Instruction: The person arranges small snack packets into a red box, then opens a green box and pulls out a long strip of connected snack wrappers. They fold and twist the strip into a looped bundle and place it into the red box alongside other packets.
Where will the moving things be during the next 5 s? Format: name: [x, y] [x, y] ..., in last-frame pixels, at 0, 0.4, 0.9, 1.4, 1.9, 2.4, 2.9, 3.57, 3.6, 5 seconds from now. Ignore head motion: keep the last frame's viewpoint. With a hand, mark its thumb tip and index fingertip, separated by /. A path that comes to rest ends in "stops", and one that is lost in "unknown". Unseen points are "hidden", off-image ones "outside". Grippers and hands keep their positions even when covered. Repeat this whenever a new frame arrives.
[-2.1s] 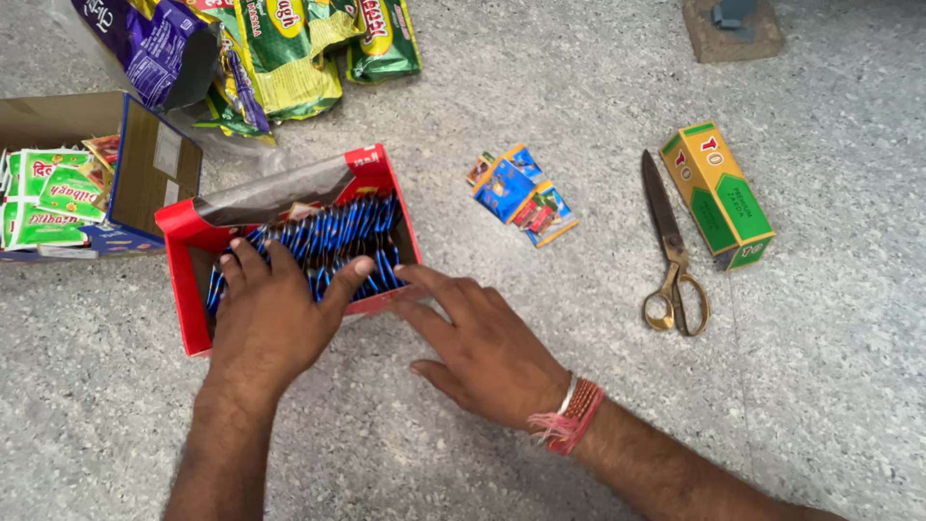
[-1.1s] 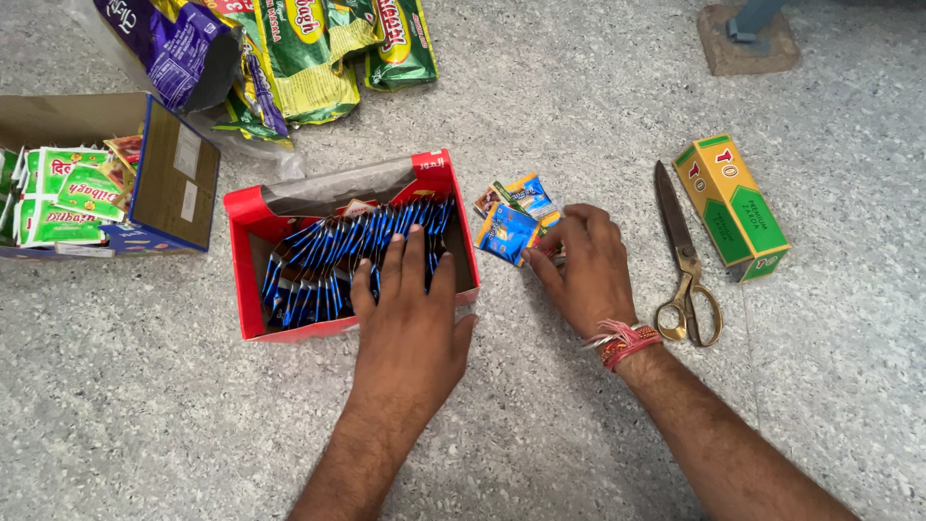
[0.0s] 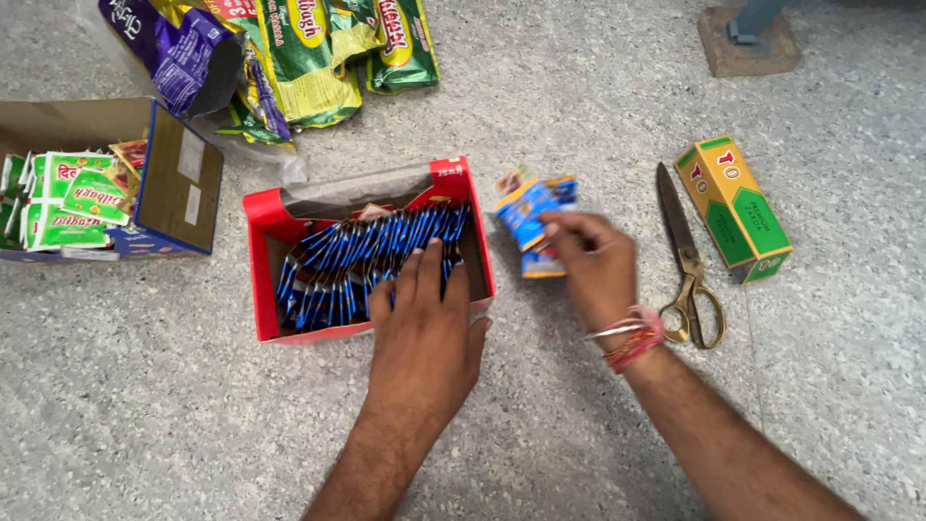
bunch of blue sachets: [535, 224] [499, 218] [444, 240] [450, 243] [464, 248] [477, 272] [464, 259] [454, 261] [455, 261] [521, 239]
small bunch of red and green sachets: [512, 185] [463, 165] [392, 204] [383, 206] [389, 210] [446, 220] [414, 222] [426, 200] [433, 201] [469, 294]
left hand: [486, 327]/[459, 264] [465, 287]/[452, 257] [426, 250]/[428, 235] [426, 254]/[430, 227] [424, 248]/[436, 233] [474, 280]/[475, 262] [461, 265]/[463, 256] [449, 259]/[452, 246] [451, 257]/[455, 248] [464, 267]/[482, 261]
right hand: [551, 230]/[544, 220] [531, 231]/[521, 212] [501, 260]/[506, 235] [497, 260]/[503, 216] [518, 240]/[532, 202] [511, 249]/[506, 234] [514, 250]/[498, 227] [508, 254]/[492, 228] [502, 257]/[487, 232] [541, 225]/[538, 221]

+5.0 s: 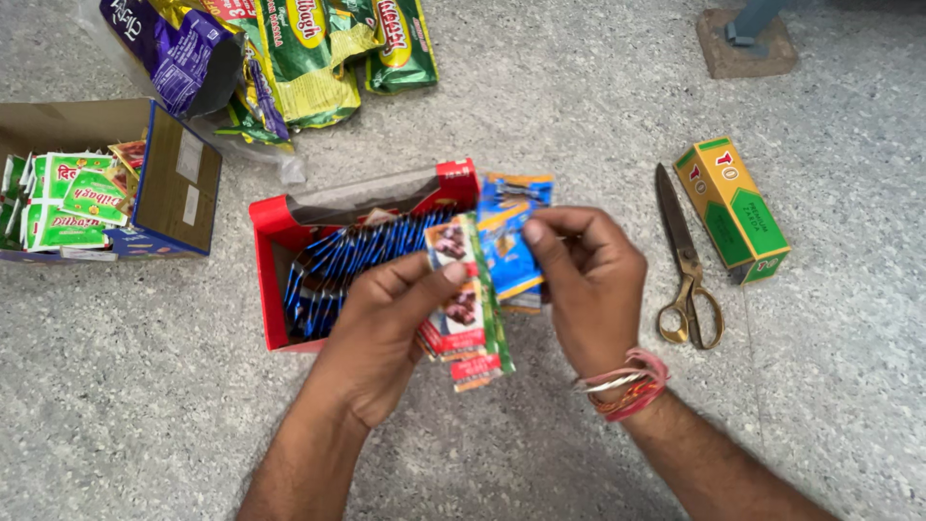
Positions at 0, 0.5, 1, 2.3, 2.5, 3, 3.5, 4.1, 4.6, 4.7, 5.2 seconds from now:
red cardboard display box: [372, 256] [372, 256] [372, 256] [372, 256] [372, 256] [372, 256] [372, 256] [372, 256] [374, 257] [364, 254] [352, 245]
bunch of blue sachets: [514, 242] [433, 219] [451, 249] stops
small bunch of red and green sachets: [463, 297] [407, 271] [424, 285] [353, 266] [367, 271] [372, 272] [310, 231] stops
green and yellow carton: [732, 210] [732, 210] [732, 210] [732, 210] [732, 210] [732, 210] [732, 210] [732, 210] [732, 210] [732, 210] [734, 189]
left hand: [458, 270]/[476, 264] [401, 249]/[412, 255] [419, 265]/[427, 271] [338, 260]/[324, 221] [352, 265]/[352, 228] [330, 259]/[334, 238] [322, 261]/[316, 265] [385, 280]/[338, 245] [426, 262]/[406, 253] [476, 299]/[448, 291] [438, 300]/[467, 281]
right hand: [534, 228]/[531, 224] [479, 283]/[474, 251] [483, 284]/[471, 252] [480, 287]/[472, 253] [480, 287]/[472, 253] [478, 287]/[470, 253] [478, 287]/[470, 253] [479, 289]/[469, 253] [466, 327]/[455, 246] [467, 333]/[464, 222] [710, 218]/[761, 160]

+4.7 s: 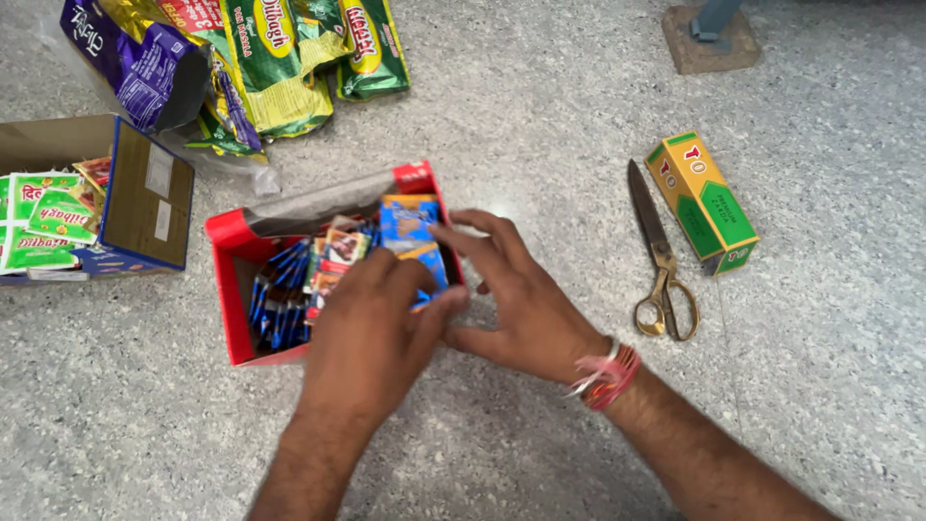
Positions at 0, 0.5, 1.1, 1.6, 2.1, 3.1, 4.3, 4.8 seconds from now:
red cardboard display box: [336, 265] [323, 256] [280, 237] [259, 240] stops
green and yellow carton: [702, 203] [702, 187] [617, 219] [495, 285] [482, 276] [478, 270] [487, 283] [488, 286]
left hand: [453, 304]/[425, 298] [416, 307]/[443, 287] [363, 282]/[381, 256] [485, 321]/[453, 243] [466, 331]/[451, 252] [469, 316]/[440, 234] [481, 324]/[452, 266] [478, 329]/[457, 269]
right hand: [444, 339]/[436, 229] [683, 216]/[728, 159] [618, 224]/[664, 157] [469, 288]/[488, 233] [470, 276]/[477, 261] [473, 279]/[464, 276] [477, 303]/[478, 269] [479, 306]/[491, 269]

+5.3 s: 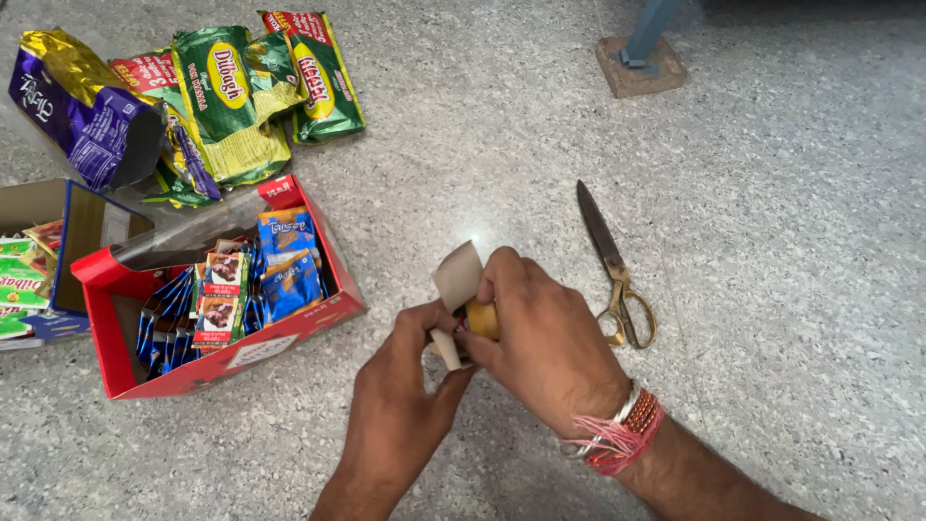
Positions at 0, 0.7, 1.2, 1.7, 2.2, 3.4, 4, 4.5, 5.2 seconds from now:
green and yellow carton: [460, 326] [444, 319] [454, 322] [460, 323] [457, 325] [408, 298] [215, 189] [192, 124] [192, 124]
long strip of red and green sachets: hidden [452, 310] [470, 313] [475, 312] [475, 316] [586, 194] [499, 260] [443, 317] [427, 324]
left hand: [470, 366]/[440, 317] [461, 353]/[417, 304] [469, 361]/[429, 295] [478, 363]/[439, 297] [468, 361]/[449, 316] [432, 337]/[361, 274] [177, 146]/[201, 164] [439, 359]/[384, 288] [413, 343]/[401, 317]
right hand: [465, 341]/[492, 284] [474, 305]/[474, 286] [460, 328]/[473, 305] [472, 330]/[481, 304] [469, 338]/[474, 309] [691, 144]/[639, 157] [593, 196]/[556, 216] [499, 236]/[479, 257] [529, 216]/[493, 227]

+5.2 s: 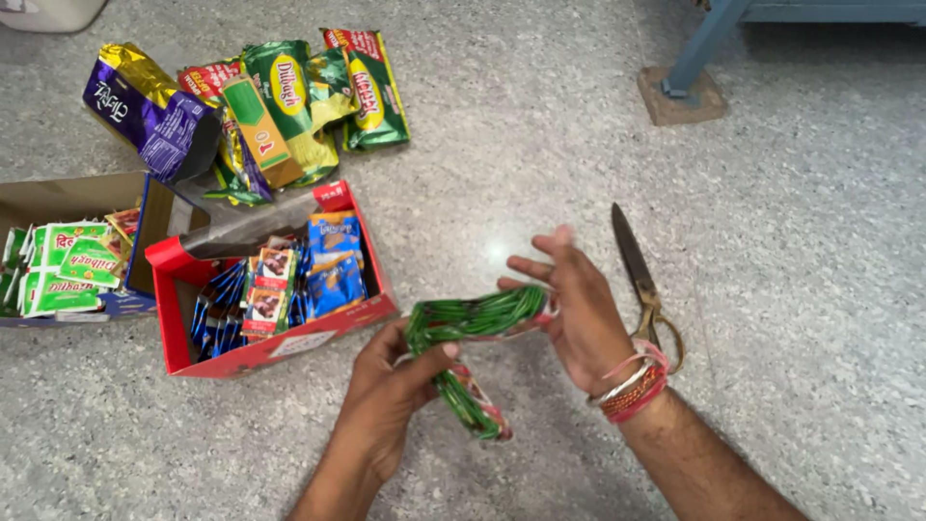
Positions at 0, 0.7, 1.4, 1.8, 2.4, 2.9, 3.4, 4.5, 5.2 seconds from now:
long strip of red and green sachets: [463, 330] [457, 310] [468, 297] [474, 294] [473, 300] [464, 306] [461, 307] [467, 301] [469, 298]
left hand: [450, 347]/[438, 322] [418, 322]/[409, 311] [405, 315]/[403, 310] [409, 316]/[408, 311] [408, 317]/[404, 311] [430, 334]/[422, 323] [457, 381]/[449, 345] [408, 375]/[422, 318] [405, 375]/[426, 349]
right hand: [568, 235]/[530, 244] [502, 295]/[518, 252] [542, 266]/[528, 253] [552, 254]/[541, 245] [541, 262]/[534, 251] [512, 293]/[513, 272] [502, 323]/[513, 317] [557, 293]/[536, 284] [553, 288]/[541, 290]

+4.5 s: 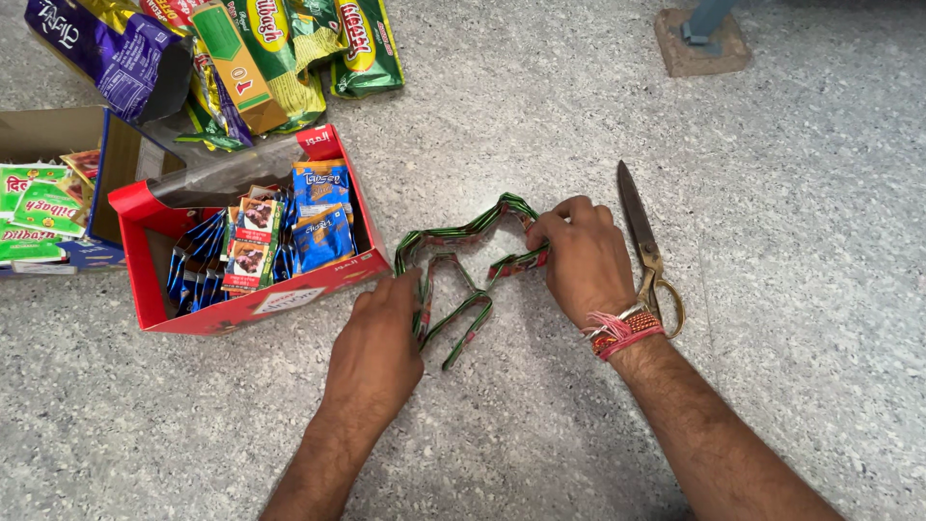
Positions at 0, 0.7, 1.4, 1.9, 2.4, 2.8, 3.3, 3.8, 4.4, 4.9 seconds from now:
long strip of red and green sachets: [463, 260] [465, 257] [459, 255] [468, 252] [461, 250] [460, 251] [462, 253] [465, 264] [451, 314] [460, 357]
left hand: [399, 337]/[415, 278] [396, 337]/[419, 310] [405, 332]/[416, 329] [403, 324]/[409, 272] [396, 327]/[412, 270] [403, 327]/[409, 268] [416, 317]/[410, 307] [409, 300]/[401, 302] [372, 250]/[374, 254] [367, 248]/[395, 221]
right hand: [559, 254]/[536, 243] [555, 248]/[542, 250] [520, 289]/[521, 226] [522, 294]/[518, 209] [523, 300]/[465, 267] [469, 329]/[452, 302] [446, 323]/[464, 307] [471, 305]/[466, 286] [447, 293]/[453, 265] [429, 298]/[434, 317]

